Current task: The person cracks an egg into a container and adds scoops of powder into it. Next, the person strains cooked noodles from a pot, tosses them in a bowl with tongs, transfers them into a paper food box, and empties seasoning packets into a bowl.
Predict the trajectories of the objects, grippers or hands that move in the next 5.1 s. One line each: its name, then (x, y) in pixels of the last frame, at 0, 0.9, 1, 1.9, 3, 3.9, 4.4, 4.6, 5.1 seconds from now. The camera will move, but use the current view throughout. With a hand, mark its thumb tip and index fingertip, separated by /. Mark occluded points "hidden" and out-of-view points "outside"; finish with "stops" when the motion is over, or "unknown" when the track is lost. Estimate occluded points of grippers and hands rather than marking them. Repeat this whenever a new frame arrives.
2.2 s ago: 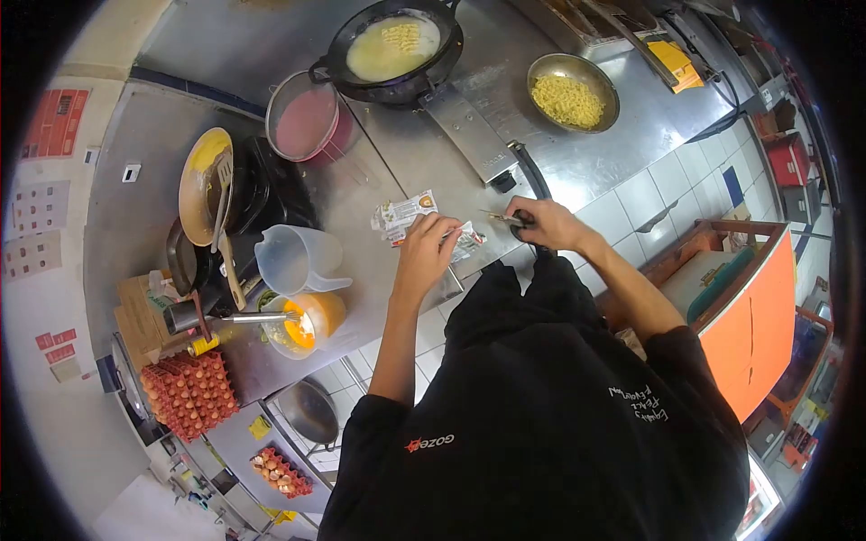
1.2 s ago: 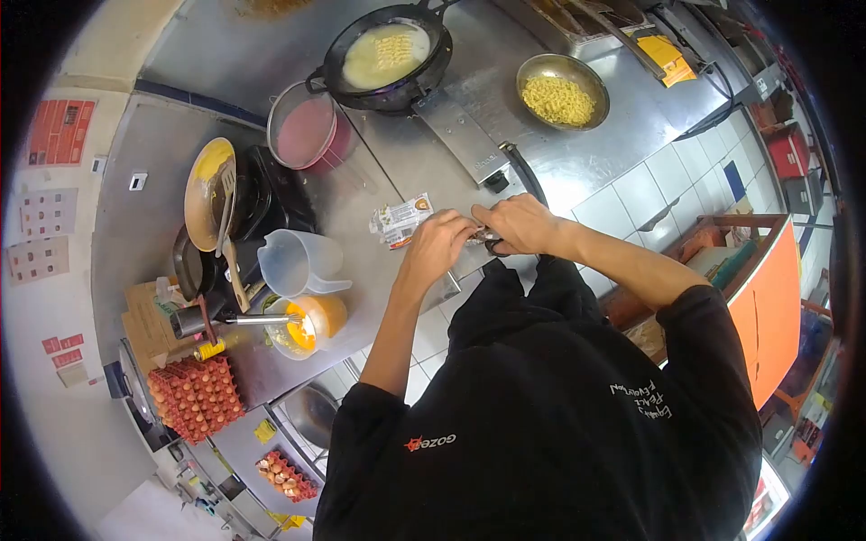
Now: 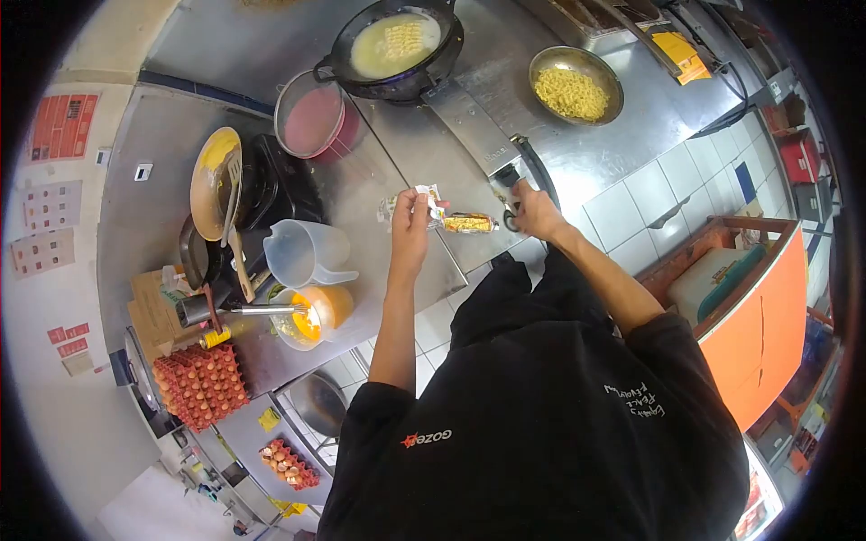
colorful instant noodle packet: (468, 223) (459, 232) (465, 227) (449, 229) (385, 85) (373, 100) (400, 257) (408, 252) (407, 240)
dry instant noodle block: (465, 222) hidden hidden hidden (373, 42) (371, 21) (371, 45) (372, 53) (372, 53)
left hand: (423, 196)/(431, 195) (427, 185)/(420, 173) (453, 222)/(421, 192) (483, 240)/(435, 203) (399, 106)/(339, 79) (386, 99)/(331, 88) (417, 250)/(379, 231) (426, 251)/(387, 232) (438, 222)/(390, 226)
right hand: (513, 218)/(515, 194) (473, 244)/(465, 219) (471, 240)/(472, 216) (472, 232)/(481, 221) (363, 56)/(386, 45) outside (318, 43)/(324, 37) (353, 120)/(369, 114) (658, 141)/(657, 142)

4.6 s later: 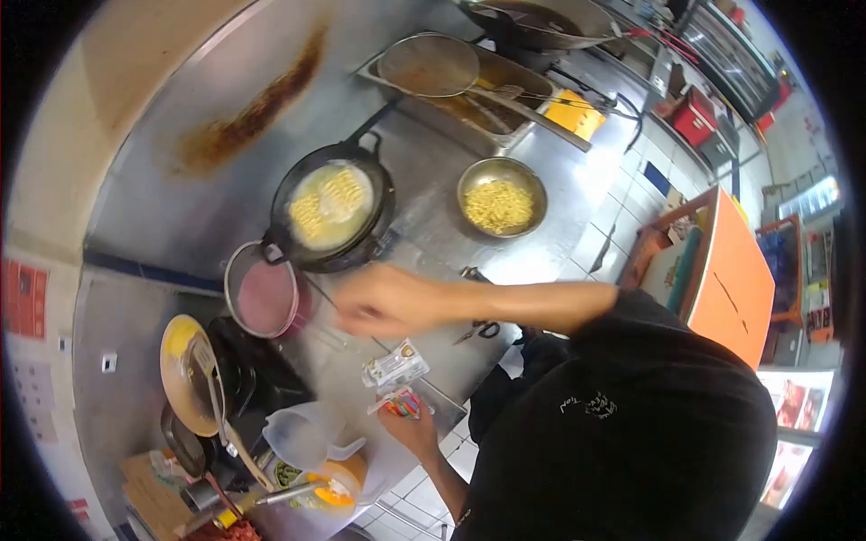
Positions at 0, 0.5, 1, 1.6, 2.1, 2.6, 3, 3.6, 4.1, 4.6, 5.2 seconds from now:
red-handled metal tongs: hidden hidden hidden hidden (681, 29) (674, 26) (635, 34) (654, 50) (690, 85) (671, 135) (670, 137)
steel mixing bowl: (501, 197) (501, 197) (501, 197) (501, 197) (501, 197) (501, 197) (501, 197) (502, 198) (532, 209) (582, 183) (584, 181)
cooked yellow noodles: (498, 206) (498, 206) (498, 206) (498, 206) (498, 206) (498, 206) (498, 206) (498, 204) (530, 215) (589, 178) (589, 177)
wire-handled skimmer: (552, 100) (552, 100) (552, 100) (543, 85) (552, 106) stops
left hand: (423, 401)/(381, 396) (428, 376)/(388, 396) (531, 316)/(510, 312) (501, 346)/(482, 342) (556, 273)/(541, 258) (603, 219)/(590, 214) (613, 212)/(593, 219) (526, 232)/(508, 245) (541, 246)/(520, 243) (592, 216)/(575, 214) (592, 211)/(573, 210)
right hand: (347, 332)/(357, 319) (590, 225)/(590, 225) (591, 108)/(583, 88) (583, 98)/(580, 86) (645, 189)/(651, 197) (677, 34)/(678, 35) (626, 30)/(630, 32) (666, 40)/(667, 44) (692, 157)/(685, 161) (648, 200)/(638, 185) (648, 196)/(638, 182)

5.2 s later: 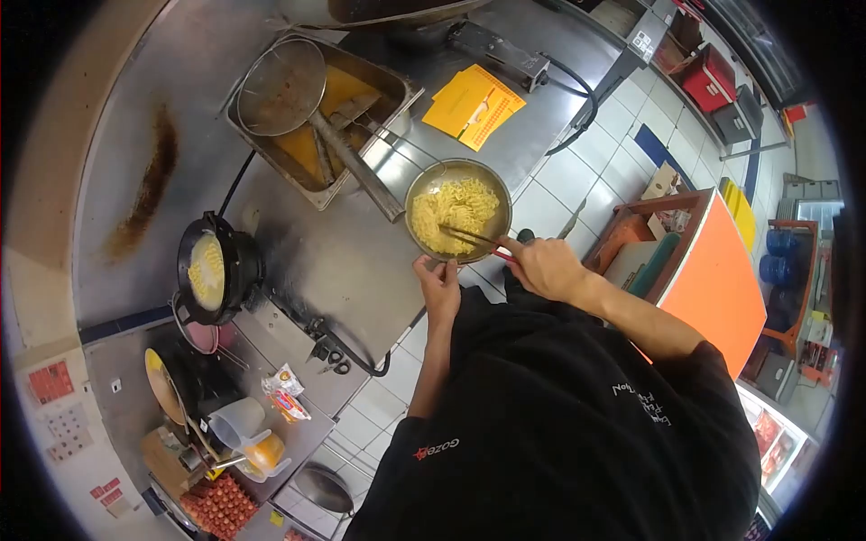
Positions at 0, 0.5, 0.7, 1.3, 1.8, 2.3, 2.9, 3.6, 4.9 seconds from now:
red-handled metal tongs: (484, 243) (461, 237) (466, 259) (410, 281) (364, 303) (345, 305) (352, 288) (352, 293) (341, 309)
steel mixing bowl: (459, 211) (451, 211) (445, 213) (429, 219) (420, 227) (407, 235) (408, 233) (398, 233) (395, 236)
cooked yellow noodles: (455, 214) (444, 211) (443, 215) (419, 224) (409, 234) (393, 239) (398, 242) (389, 238) (383, 242)
left hand: (452, 261)/(431, 255) (448, 260)/(428, 258) (447, 263)/(427, 262) (431, 269)/(413, 268) (420, 277)/(401, 273) (412, 287)/(392, 285) (411, 283)/(392, 280) (406, 284)/(389, 281) (403, 285)/(385, 285)
right hand: (514, 266)/(507, 239) (497, 241)/(501, 231) (521, 257)/(524, 241) (487, 267)/(482, 243) (479, 272)/(465, 227) (460, 276)/(471, 249) (451, 268)/(445, 242) (455, 269)/(440, 237) (451, 267)/(463, 267)

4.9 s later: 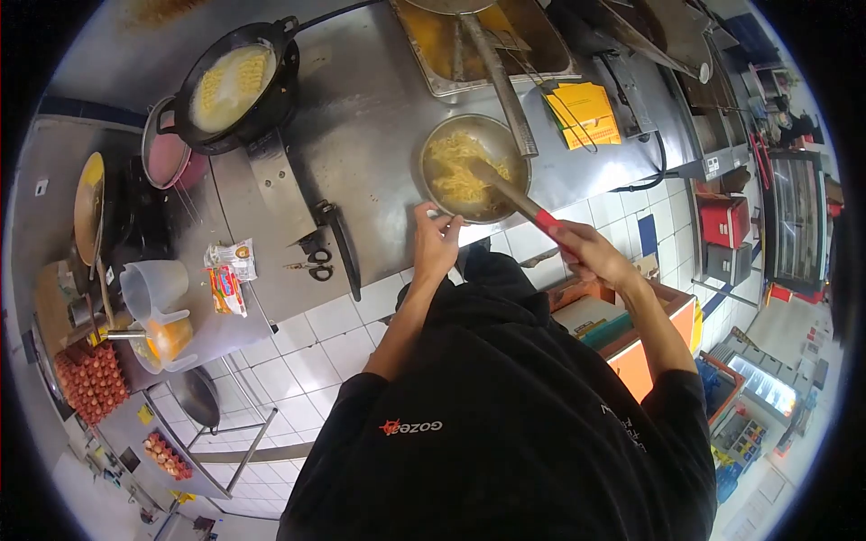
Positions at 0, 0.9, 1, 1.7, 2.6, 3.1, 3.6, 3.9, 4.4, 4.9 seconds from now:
red-handled metal tongs: (521, 202) (505, 211) (516, 206) (505, 201) (501, 195) (529, 219) (521, 201) (518, 210) (533, 192) (498, 203)
right hand: (554, 229)/(545, 234) (535, 226)/(528, 231) (550, 223)/(539, 228) (535, 229)/(529, 236) (528, 228)/(527, 239) (552, 252)/(574, 223) (549, 227)/(551, 247) (544, 242)/(563, 213) (569, 241)/(564, 254) (520, 233)/(537, 205)

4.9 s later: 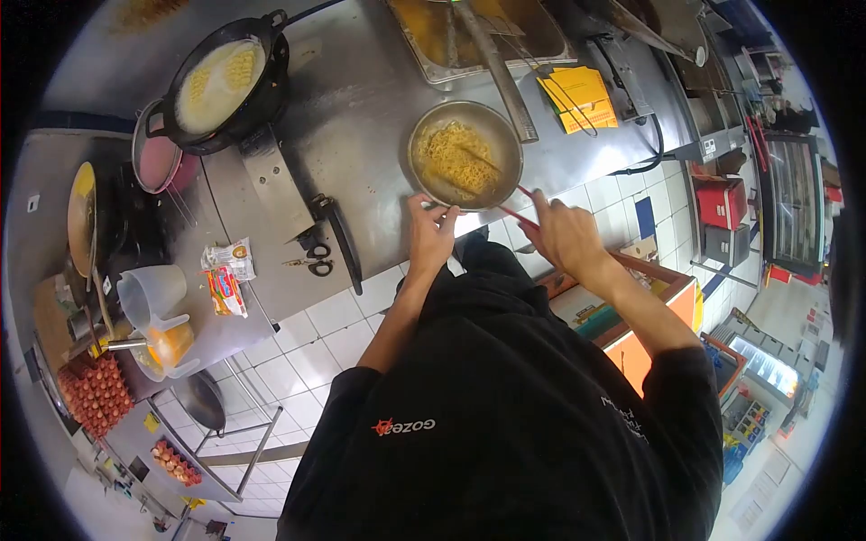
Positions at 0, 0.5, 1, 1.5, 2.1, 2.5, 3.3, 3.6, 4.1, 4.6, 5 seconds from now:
red-handled metal tongs: (498, 189) (507, 170) (469, 162) (494, 184) (492, 187) (528, 95) (503, 48) stops
steel mixing bowl: (464, 156) (454, 155) (453, 153) (446, 152) (433, 144) stops
cooked yellow noodles: (457, 158) (443, 152) (446, 151) (439, 153) (427, 150) stops
yellow paper food box: (578, 99) (578, 99) (578, 99) (578, 99) (578, 99) (578, 99) (573, 87) (591, 113) (612, 163) (618, 182) (609, 184)
left hand: (455, 208)/(430, 197) (442, 208)/(417, 198) (439, 206)/(417, 194) (435, 204)/(410, 195) (424, 196)/(400, 189) (436, 211)/(419, 201) (582, 107)/(556, 79) (590, 98)/(567, 89) (612, 154)/(592, 110) (626, 187)/(617, 137) (615, 231)/(563, 184)
right hand: (523, 219)/(539, 190) (541, 204)/(540, 219) (495, 198)/(505, 178) (524, 224)/(540, 199) (523, 223)/(537, 186) (593, 144)/(600, 115) (602, 96)/(608, 96) (611, 105)/(622, 100) (643, 156)/(641, 137) (633, 175)/(637, 155) (625, 177)/(625, 165)

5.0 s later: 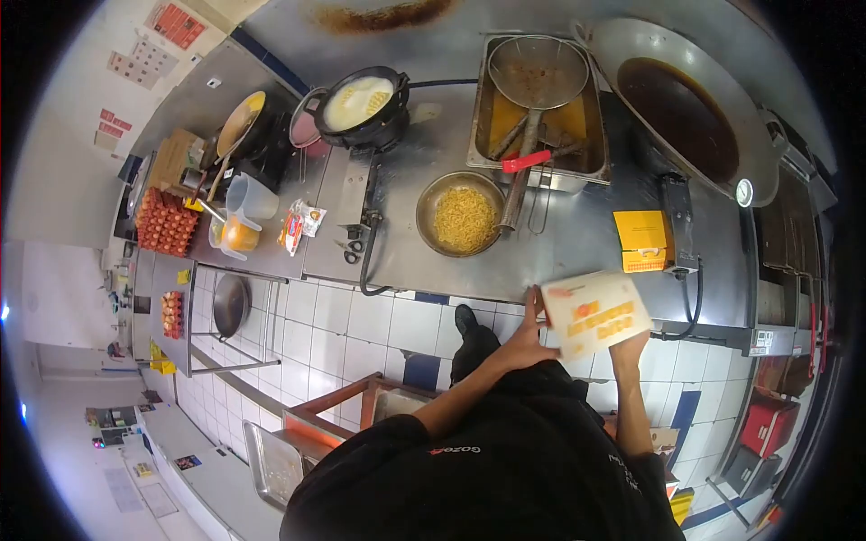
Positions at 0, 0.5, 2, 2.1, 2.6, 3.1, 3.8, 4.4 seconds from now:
steel mixing bowl: (461, 214) (461, 214) (461, 214) (461, 214) (466, 214) (502, 304) (445, 264) (413, 210)
cooked yellow noodles: (463, 219) (463, 219) (463, 219) (463, 219) (462, 219) (502, 303) (441, 270) (409, 232)
yellow paper food box: (595, 314) (522, 301) (390, 317) (387, 319) (388, 287) (437, 259) (450, 258) (420, 241)
left hand: (566, 352)/(539, 288) (514, 318)/(501, 280) (356, 308)/(362, 296) (358, 309)/(364, 290) (357, 289)/(358, 272) (413, 288)/(406, 259) (436, 295)/(425, 264) (414, 272)/(393, 248)
right hand: (611, 311)/(618, 300) (557, 323)/(575, 296) (412, 337)/(415, 327) (410, 325)/(418, 317) (482, 245)/(487, 244) (520, 354)/(527, 349) (463, 290)/(468, 292) (426, 251)/(427, 249)

